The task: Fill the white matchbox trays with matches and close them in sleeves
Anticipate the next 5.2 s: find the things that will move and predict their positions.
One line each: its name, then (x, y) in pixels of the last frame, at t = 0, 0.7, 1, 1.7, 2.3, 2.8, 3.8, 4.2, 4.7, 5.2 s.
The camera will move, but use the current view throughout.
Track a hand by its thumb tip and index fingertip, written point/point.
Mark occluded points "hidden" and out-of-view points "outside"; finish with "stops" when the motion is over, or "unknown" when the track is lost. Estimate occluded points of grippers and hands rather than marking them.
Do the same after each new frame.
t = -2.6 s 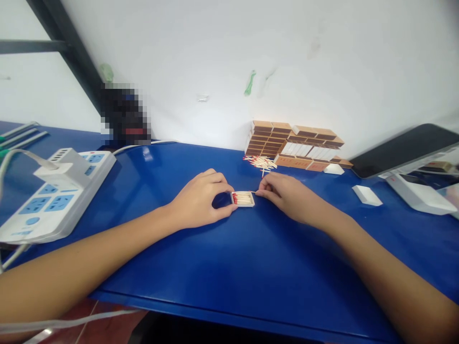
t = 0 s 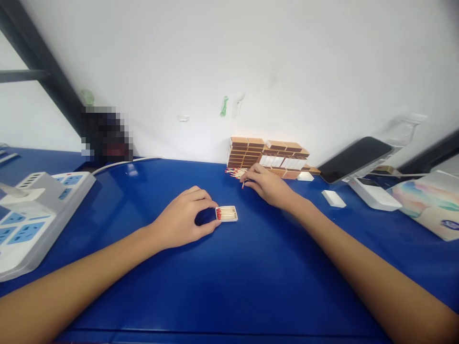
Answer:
white matchbox tray: (227, 214) (226, 213) (226, 215) (224, 213) (225, 214) (229, 210) (225, 205) (222, 194) (222, 190) (220, 187)
orange-brown matchbox sleeve: (312, 169) (312, 169) (312, 169) (312, 169) (312, 169) (312, 169) (308, 166) (311, 147) (242, 185) (236, 192)
red-tipped match: (243, 184) (248, 182) (247, 184) (223, 213) hidden hidden hidden hidden hidden hidden
left hand: (220, 222)/(221, 212) (220, 222)/(222, 213) (219, 222)/(221, 213) (219, 221)/(220, 212) (220, 222)/(221, 212) (221, 219)/(221, 208) (219, 214)/(220, 201) (214, 204)/(214, 194) stops
right hand: (245, 183)/(241, 186) (252, 180)/(253, 184) (252, 181)/(251, 185) (228, 214)/(228, 220) (230, 207)/(230, 210) (257, 184)/(257, 188) (302, 163)/(308, 171) (317, 146)/(323, 154) (248, 178)/(255, 191) (240, 182)/(239, 189)

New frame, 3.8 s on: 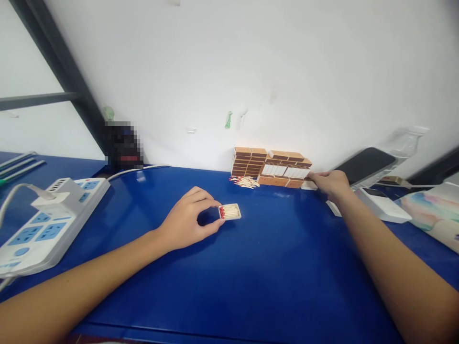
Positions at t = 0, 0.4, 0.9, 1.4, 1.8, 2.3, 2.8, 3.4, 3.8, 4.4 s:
white matchbox tray: (229, 211) (227, 201) (226, 197) (224, 194) (223, 208) (204, 187) (200, 188) (200, 190) (199, 189) (210, 197)
orange-brown matchbox sleeve: (313, 176) (313, 157) (245, 192) (238, 199) (236, 216) stops
red-tipped match: hidden hidden hidden hidden hidden (208, 213) (208, 213) (205, 205) (201, 207) (210, 195)
red-tipped match: hidden hidden hidden hidden hidden (195, 214) (195, 214) (195, 214) (194, 210) (202, 198)
left hand: (223, 220)/(225, 208) (219, 210)/(219, 201) (218, 208)/(219, 199) (219, 208)/(219, 197) (217, 218)/(217, 214) (198, 196)/(196, 192) (192, 196)/(190, 192) (193, 197)/(190, 193) (192, 196)/(189, 193) (203, 204)/(200, 199)
right hand: (306, 172)/(313, 180) (319, 157)/(325, 165) (251, 187)/(258, 199) (244, 190)/(243, 197) (249, 194)/(252, 200) (232, 207)/(237, 213) (215, 208)/(207, 209) (213, 202)/(213, 206) (207, 208)/(206, 209) (213, 191)/(213, 194)

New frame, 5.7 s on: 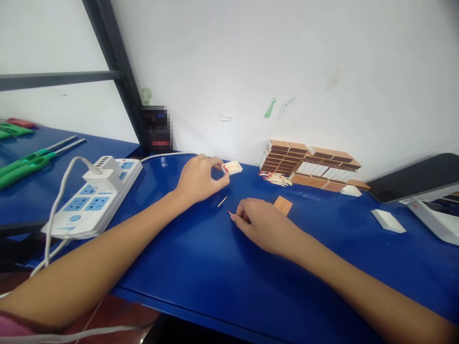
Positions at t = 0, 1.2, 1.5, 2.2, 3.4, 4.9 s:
white matchbox tray: (232, 168) (242, 187) (248, 191) (246, 191) (254, 198) hidden
orange-brown matchbox sleeve: (283, 205) (283, 205) (283, 205) (283, 205) (278, 200) (294, 130)
red-tipped match: (232, 216) (249, 181) (248, 185) hidden hidden hidden
red-tipped match: (222, 202) (249, 182) (248, 186) hidden hidden hidden
left hand: (225, 175)/(225, 170) (231, 192)/(236, 183) (236, 196)/(243, 188) (236, 196)/(241, 190) (243, 203)/(250, 194) (246, 203)/(246, 195)
right hand: (234, 213)/(241, 223) (258, 183)/(261, 185) (255, 187)/(258, 187) (286, 217)/(272, 192) (272, 208)/(269, 194) (287, 136)/(292, 131)

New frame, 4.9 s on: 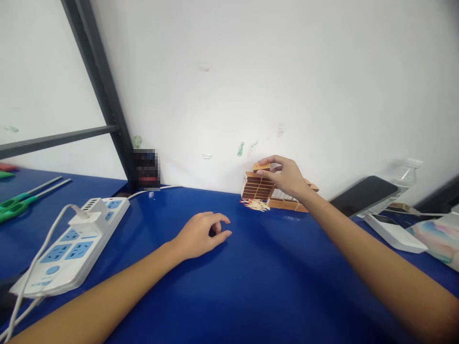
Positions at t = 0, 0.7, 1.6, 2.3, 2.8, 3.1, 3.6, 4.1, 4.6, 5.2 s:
orange-brown matchbox sleeve: (262, 167) (253, 169) stops
white matchbox tray: (318, 212) (318, 212) (318, 212) (319, 208) (276, 223) (241, 245) (238, 236) (240, 238) stops
bunch of red-tipped matches: (255, 204) (255, 204) (255, 204) (255, 204) (255, 204) (255, 204) (252, 202) (260, 228) stops
small bunch of red-tipped matches: hidden hidden hidden hidden hidden hidden hidden (256, 203) (257, 209) (260, 216)
left hand: (230, 233)/(230, 226) (231, 233)/(233, 229) (234, 238)/(236, 232) (237, 242)/(242, 236) (240, 251)/(241, 228) (239, 251)/(237, 241) (236, 243)/(233, 232) (238, 245)/(234, 235) stops
right hand: (257, 171)/(261, 167) (254, 168)/(252, 169) (299, 172)/(293, 172) (316, 212)/(317, 212) (280, 227)/(283, 234) (248, 219)/(250, 224) (255, 204)/(258, 204) (262, 213)/(263, 213) (263, 206)/(261, 208) (261, 202)/(256, 205)

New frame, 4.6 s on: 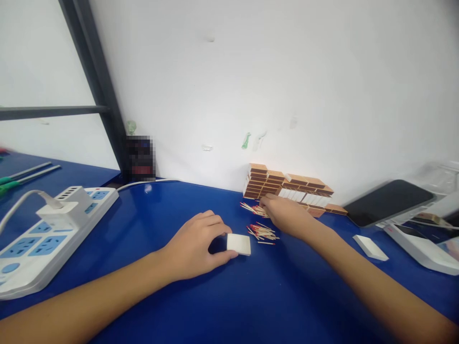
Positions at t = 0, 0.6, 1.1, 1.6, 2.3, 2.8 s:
bunch of red-tipped matches: (263, 232) (263, 232) (263, 232) (266, 229) (270, 227) (270, 227)
small bunch of red-tipped matches: (260, 210) (263, 218) (266, 223) (265, 222) (266, 220) (240, 247)
right hand: (267, 207)/(264, 209) (265, 202)/(259, 205) (274, 212)/(268, 215) (264, 232)/(261, 233) (275, 225)/(274, 229) (248, 251)/(245, 252)

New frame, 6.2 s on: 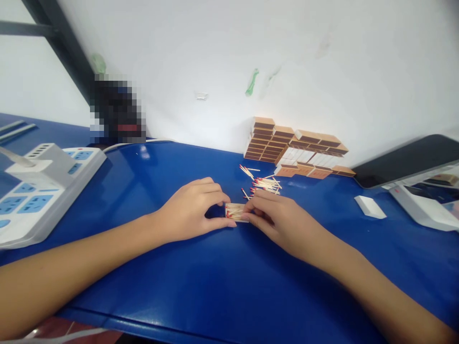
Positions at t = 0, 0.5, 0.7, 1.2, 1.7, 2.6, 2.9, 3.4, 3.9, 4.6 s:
small bunch of red-tipped matches: (236, 212) (235, 219) (235, 219) (235, 221) (238, 220) (237, 219) (237, 220) (236, 217) (238, 222) (236, 220)
red-tipped match: hidden hidden hidden hidden (256, 194) (247, 197) (251, 202) (235, 213) hidden hidden
right hand: (246, 214)/(247, 219) (236, 216)/(235, 218) (236, 217)/(239, 219) (234, 218)/(237, 222) (260, 194)/(261, 198) (252, 206)/(242, 196) (249, 200)/(243, 198) (242, 206)/(239, 207) (246, 196)/(249, 198) (255, 201)/(262, 205)

